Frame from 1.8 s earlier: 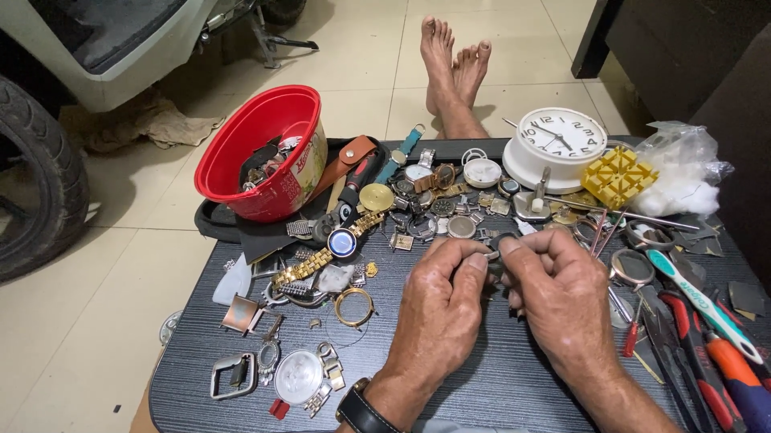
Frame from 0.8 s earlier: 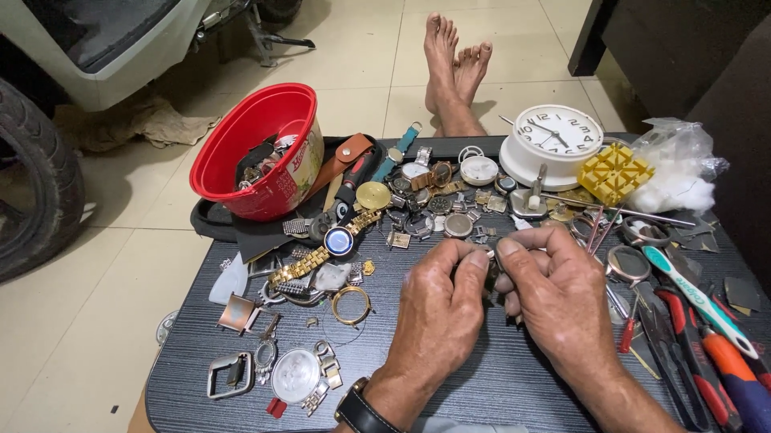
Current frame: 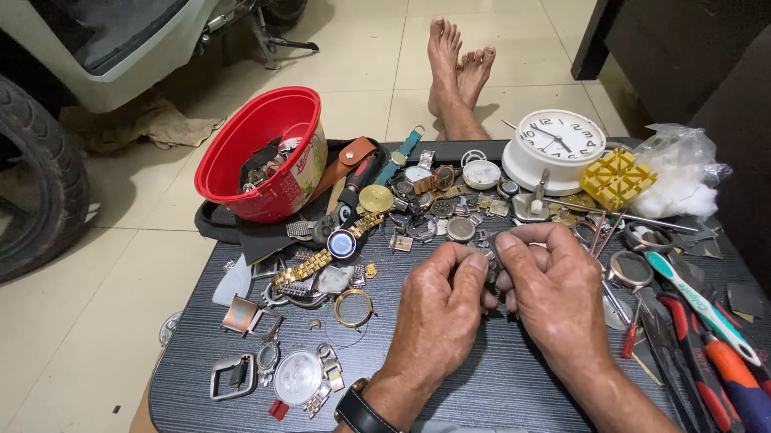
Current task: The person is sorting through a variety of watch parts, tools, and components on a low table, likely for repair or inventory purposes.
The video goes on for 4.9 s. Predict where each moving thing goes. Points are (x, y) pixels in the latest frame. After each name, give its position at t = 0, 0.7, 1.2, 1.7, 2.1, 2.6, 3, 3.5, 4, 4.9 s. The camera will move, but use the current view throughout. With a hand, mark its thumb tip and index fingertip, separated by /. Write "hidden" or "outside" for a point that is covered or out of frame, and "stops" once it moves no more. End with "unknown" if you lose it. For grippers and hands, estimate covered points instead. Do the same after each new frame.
right hand: (502, 249)/(506, 242) (504, 251)/(504, 250) (501, 256)/(504, 252) (504, 249)/(503, 245) (501, 254)/(502, 250) (498, 253)/(496, 250) (497, 249)/(495, 249) (496, 253)/(493, 253) (494, 246)/(494, 241) (493, 251)/(490, 246)

